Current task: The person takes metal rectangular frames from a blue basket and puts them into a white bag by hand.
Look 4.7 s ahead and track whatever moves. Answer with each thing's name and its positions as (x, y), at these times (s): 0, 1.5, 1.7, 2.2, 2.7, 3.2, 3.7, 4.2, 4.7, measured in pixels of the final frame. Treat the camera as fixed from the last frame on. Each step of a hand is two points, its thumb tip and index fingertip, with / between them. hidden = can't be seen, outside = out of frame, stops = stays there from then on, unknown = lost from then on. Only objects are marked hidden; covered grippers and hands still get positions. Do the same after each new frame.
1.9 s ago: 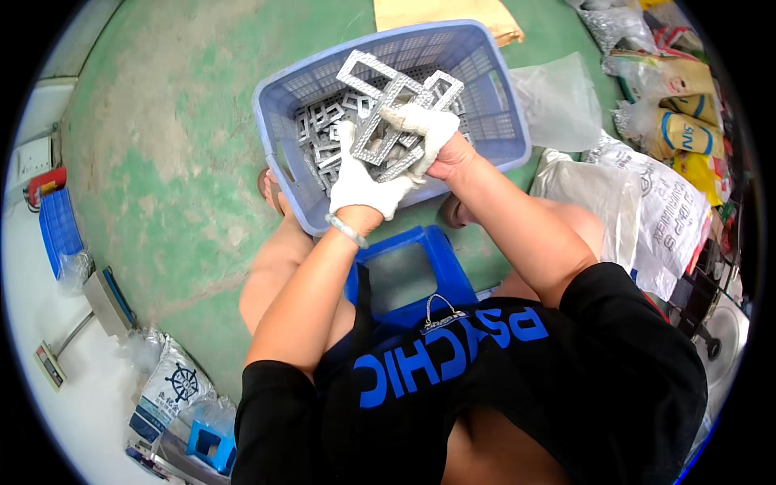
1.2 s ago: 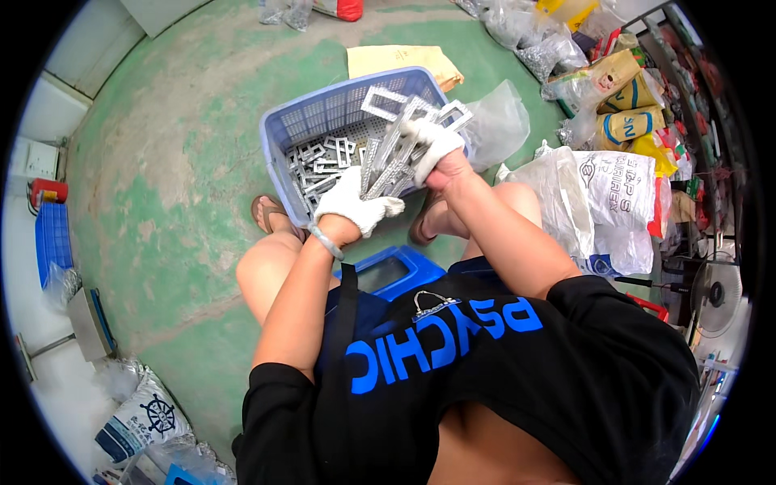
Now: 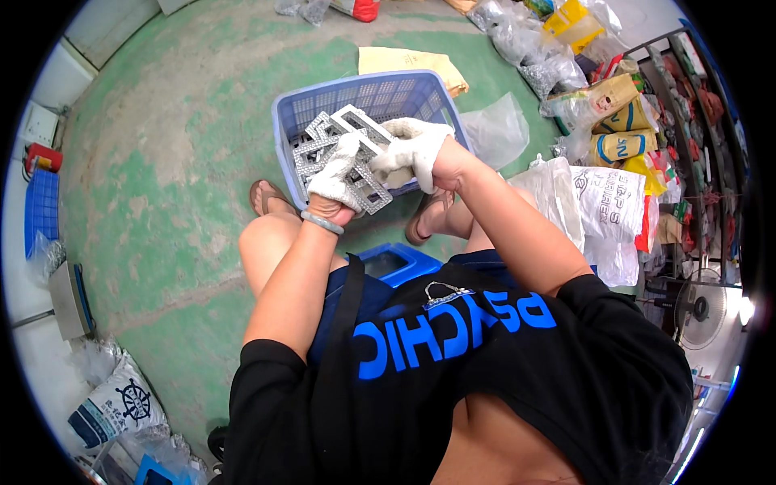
bunch of metal frames: (339, 158) (331, 162) (331, 162) (347, 166) (407, 179) (459, 153) (468, 153) (494, 160) (482, 160)
silver rectangular metal frame: (366, 131) (354, 156) (354, 159) (533, 168) hidden hidden hidden hidden hidden
silver rectangular metal frame: hidden hidden hidden (348, 184) (405, 197) (467, 182) (505, 173) (530, 183) (550, 179)
left hand: (348, 146)/(363, 133) (334, 150)/(352, 136) (338, 150)/(357, 138) (340, 143)/(363, 145) (388, 134)/(424, 149) (427, 116)/(477, 123) (461, 121)/(490, 128) (494, 133)/(513, 139) (478, 134)/(499, 149)
right hand: (379, 155)/(373, 138) (403, 171)/(374, 127) (398, 174)/(370, 151) (546, 176)/(546, 159) (574, 216)/(584, 203) (478, 247)/(507, 173) (524, 219)/(501, 174) (559, 201)/(530, 188) (579, 198)/(555, 182)

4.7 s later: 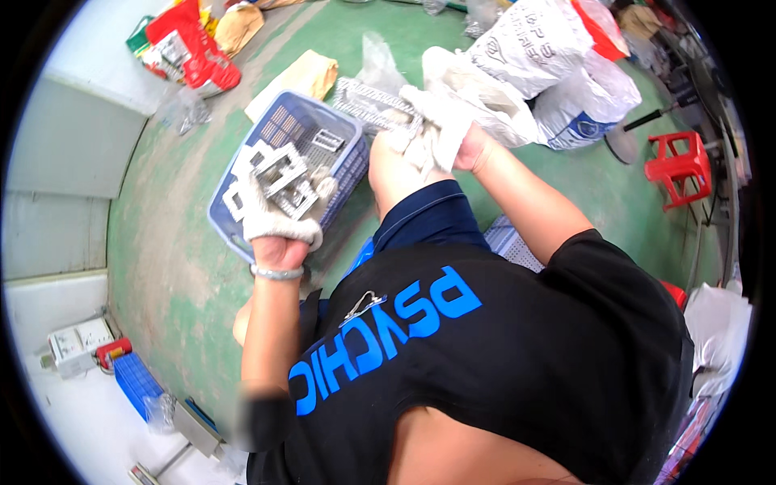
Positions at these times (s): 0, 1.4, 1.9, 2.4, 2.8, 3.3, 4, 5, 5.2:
bunch of metal frames: (274, 179) (274, 170) (275, 161) (279, 176) (289, 168) (261, 167) hidden hidden hidden
silver rectangular metal frame: hidden (286, 198) (300, 193) (496, 87) hidden hidden hidden hidden hidden
silver rectangular metal frame: hidden hidden hidden hidden (306, 180) (289, 164) (278, 176) (495, 114) (484, 115)
silver rectangular metal frame: hidden hidden hidden hidden hidden hidden (251, 171) (271, 190) (295, 178)
left hand: (247, 174)/(286, 152) (293, 187)/(300, 161) (293, 189)/(311, 163) (294, 178)/(297, 161) (280, 172)/(311, 150) (259, 176)/(285, 150) (269, 179)/(269, 152) (246, 178)/(297, 162) (286, 166)/(304, 152)
right hand: (423, 91)/(392, 101) (330, 180)/(309, 163) (359, 173)/(337, 156) (504, 89)/(508, 78) (434, 112)/(439, 93) (315, 202)/(325, 151) (330, 178)/(311, 154) (518, 106)/(519, 99) (500, 106)/(506, 92)

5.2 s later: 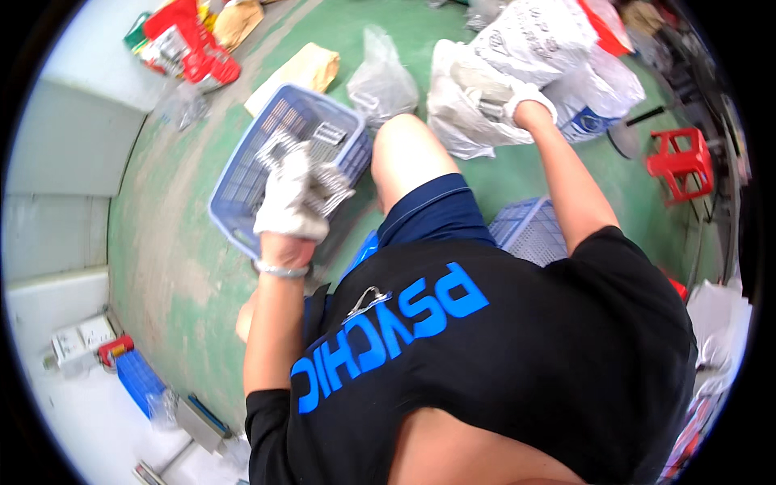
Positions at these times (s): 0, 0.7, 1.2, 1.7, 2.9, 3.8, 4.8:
silver rectangular metal frame: (304, 172) (331, 176) (362, 123) (503, 120) hidden hidden hidden
bunch of metal frames: hidden hidden hidden hidden (334, 132) (333, 134) (290, 185)
left hand: (296, 159)/(313, 146) (322, 185)/(323, 153) (300, 179)/(249, 156) (297, 216)/(261, 202) (272, 208)/(265, 207) (277, 216)/(276, 216) (262, 208)/(262, 207)
right hand: (507, 101)/(512, 87) (369, 192)/(340, 197) (402, 157)/(381, 146) (508, 113)/(506, 100) (340, 148)/(346, 134) (336, 144)/(341, 125) (290, 198)/(302, 173)

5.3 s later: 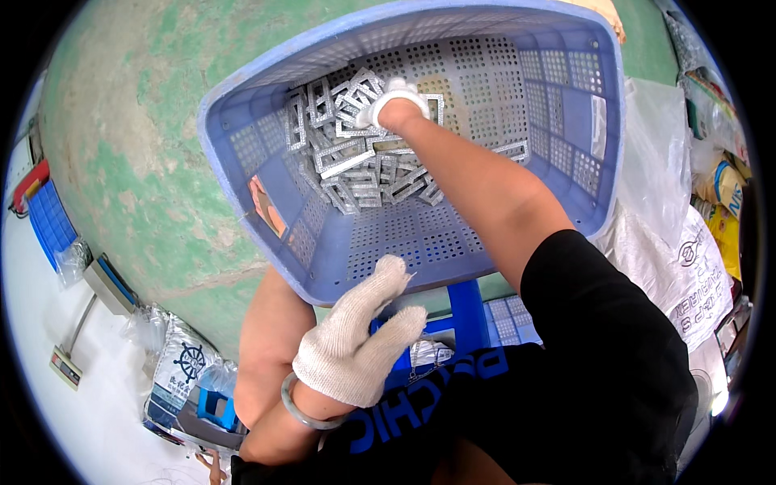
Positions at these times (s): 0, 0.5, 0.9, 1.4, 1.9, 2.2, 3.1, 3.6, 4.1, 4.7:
bunch of metal frames: (366, 95) (359, 96) (358, 103) (360, 106) (364, 117) (379, 120) (491, 356) outside outside outside
left hand: (414, 324)/(394, 277) (415, 316)/(393, 271) (415, 319)/(393, 274) (416, 315)/(395, 270) (417, 312)/(394, 269) (407, 300)/(385, 259) (447, 386)/(488, 299) outside outside outside
right hand: (362, 121)/(398, 90) (357, 135)/(380, 93) (363, 140)/(379, 95) (364, 147)/(377, 100) (367, 140)/(379, 105) (381, 131)/(385, 105) (494, 380)/(491, 331) outside outside outside

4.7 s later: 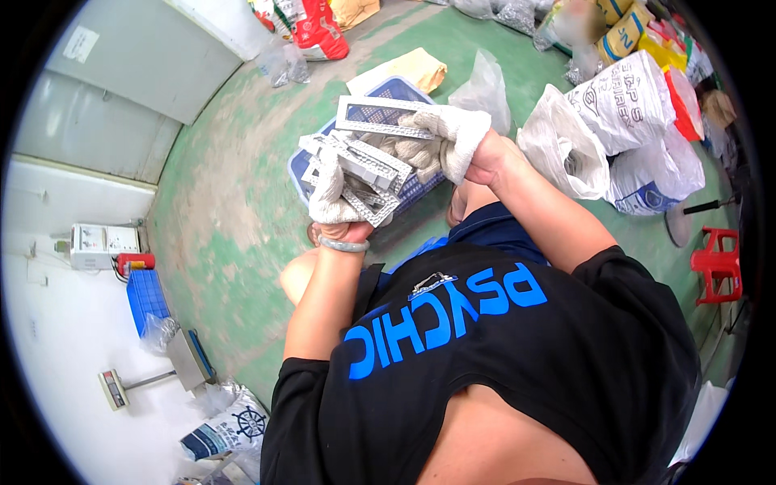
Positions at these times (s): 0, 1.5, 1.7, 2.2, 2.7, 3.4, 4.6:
bunch of metal frames: (356, 175) (374, 162) (376, 162) (380, 168) (372, 169) (378, 153) (351, 157)
silver rectangular metal frame: (386, 118) (385, 118) (393, 122) (430, 101) (537, 119) hidden hidden
silver rectangular metal frame: hidden (383, 169) (382, 171) (386, 174) (375, 175) (387, 157) (371, 150)
left hand: (331, 162)/(350, 133) (351, 141)/(372, 119) (351, 147)/(375, 124) (362, 144)/(391, 126) (354, 147)/(383, 134) (353, 129)/(386, 120) (321, 134)/(351, 112)
right hand: (432, 114)/(400, 118) (418, 140)/(409, 135) (424, 134)/(410, 134) (460, 105)/(442, 109) (549, 125)/(548, 124) (419, 180)/(434, 172) (421, 172)/(395, 138)

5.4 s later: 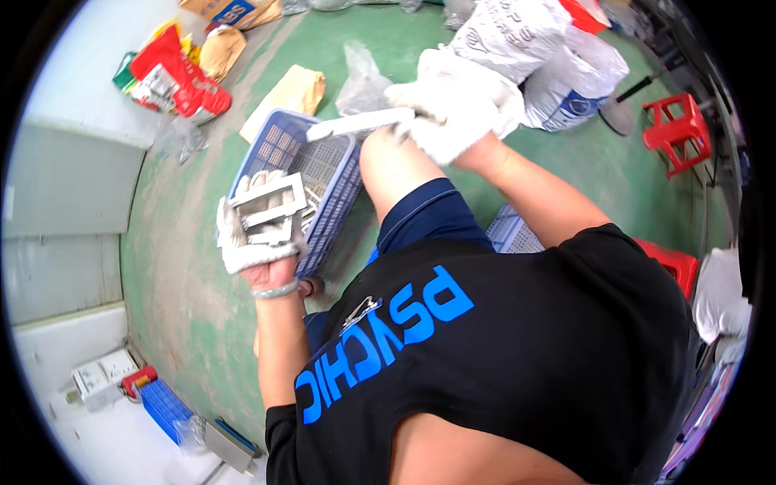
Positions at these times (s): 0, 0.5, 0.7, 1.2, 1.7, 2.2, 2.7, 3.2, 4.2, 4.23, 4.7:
bunch of metal frames: (267, 211) (285, 199) (283, 200) (276, 215) hidden hidden hidden hidden hidden hidden hidden
silver rectangular metal frame: (267, 201) (288, 188) (287, 189) (280, 197) (261, 188) (275, 168) (294, 156) hidden hidden hidden hidden
silver rectangular metal frame: (261, 232) (278, 226) (277, 223) (271, 232) (267, 234) (269, 237) (278, 225) (271, 231) (265, 215) stops
left hand: (222, 207)/(250, 176) (239, 190)/(270, 160) (234, 194)/(268, 160) (219, 210)/(258, 164) (210, 225)/(248, 180) (217, 223)/(249, 178) (235, 208)/(266, 174) (216, 213)/(268, 188) (206, 213)/(245, 172) (206, 215)/(244, 174) (206, 223)/(244, 187)
right hand: (413, 122)/(398, 103) (471, 84)/(473, 73) (372, 149)/(360, 117) (331, 219)/(296, 155) (299, 183)/(284, 176) (310, 138)/(289, 143) (330, 154)/(307, 148) (484, 79)/(494, 80) (311, 236)/(287, 198) (311, 237)/(287, 201) (305, 222)/(285, 207)

